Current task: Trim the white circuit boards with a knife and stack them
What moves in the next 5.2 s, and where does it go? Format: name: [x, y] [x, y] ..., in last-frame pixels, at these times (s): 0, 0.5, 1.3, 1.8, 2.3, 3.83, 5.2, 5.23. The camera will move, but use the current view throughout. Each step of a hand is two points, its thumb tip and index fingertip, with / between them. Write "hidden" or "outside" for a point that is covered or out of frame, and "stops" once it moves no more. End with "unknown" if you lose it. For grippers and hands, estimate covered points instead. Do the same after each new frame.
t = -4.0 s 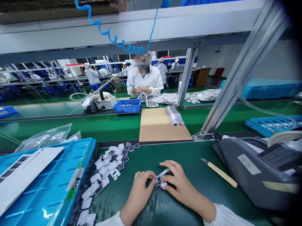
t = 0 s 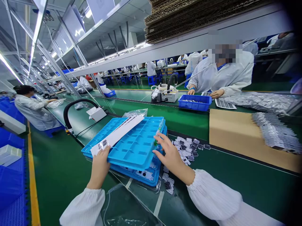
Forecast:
white sheets with black stickers: [118, 134] [111, 130] [112, 124] stops
empty blue plastic tray: [126, 141] [123, 132] [122, 128] [121, 128] [120, 129] [119, 131] stops
bunch of white circuit boards: hidden hidden [144, 160] [140, 171] [145, 156] [149, 141] [218, 177] [218, 177]
left hand: [107, 158]/[110, 145] [100, 150]/[101, 140] [97, 147]/[97, 138] stops
right hand: [156, 149]/[153, 140] [159, 166]/[158, 163] [145, 164]/[148, 161] [141, 174]/[145, 170] [147, 158]/[149, 156] [151, 144]/[154, 141] [216, 173]/[213, 164] [211, 168]/[209, 159]

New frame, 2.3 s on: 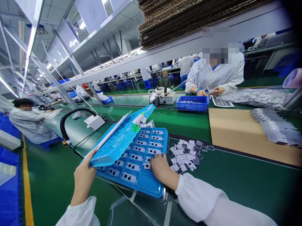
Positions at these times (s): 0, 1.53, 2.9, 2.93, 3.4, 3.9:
bunch of white circuit boards: [149, 163] [152, 147] [227, 180] [228, 180] [235, 175] [235, 175]
right hand: [150, 166]/[153, 163] [153, 150]/[156, 146] [224, 175]/[220, 166] [219, 170]/[215, 161] [157, 142]/[159, 138] [159, 136]/[161, 133]

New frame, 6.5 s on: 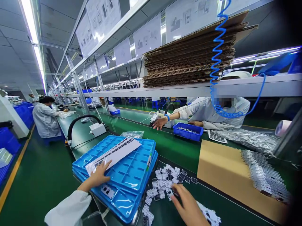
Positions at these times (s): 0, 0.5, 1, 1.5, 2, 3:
white sheets with black stickers: [113, 156] [130, 146] [144, 139] [156, 132] [194, 117] [194, 117]
empty blue plastic tray: [118, 161] [113, 157] [117, 156] [115, 157] [115, 157] hidden
right hand: [170, 193]/[168, 187] [143, 172]/[148, 167] [146, 172]/[151, 163] [157, 198]/[154, 186] [155, 192]/[154, 185] unknown

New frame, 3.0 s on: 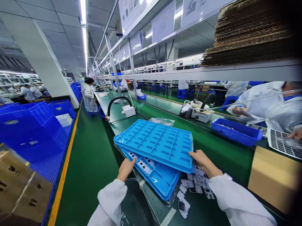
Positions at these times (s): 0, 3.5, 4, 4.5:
blue tray of white circuit boards: [151, 168] hidden [152, 153] [152, 155]

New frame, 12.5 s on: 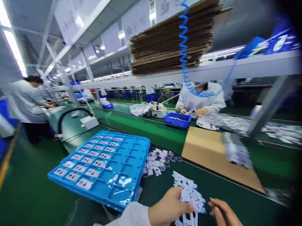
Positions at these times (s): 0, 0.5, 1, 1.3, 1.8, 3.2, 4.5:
bunch of white circuit boards: [189, 198] [198, 199] [195, 198] [196, 199] [197, 199] [199, 195] [195, 188]
left hand: [198, 204]/[195, 198] [199, 194]/[200, 182] [201, 204]/[206, 200] [201, 213]/[208, 209] outside [197, 195]/[200, 202] [205, 208]/[214, 205]

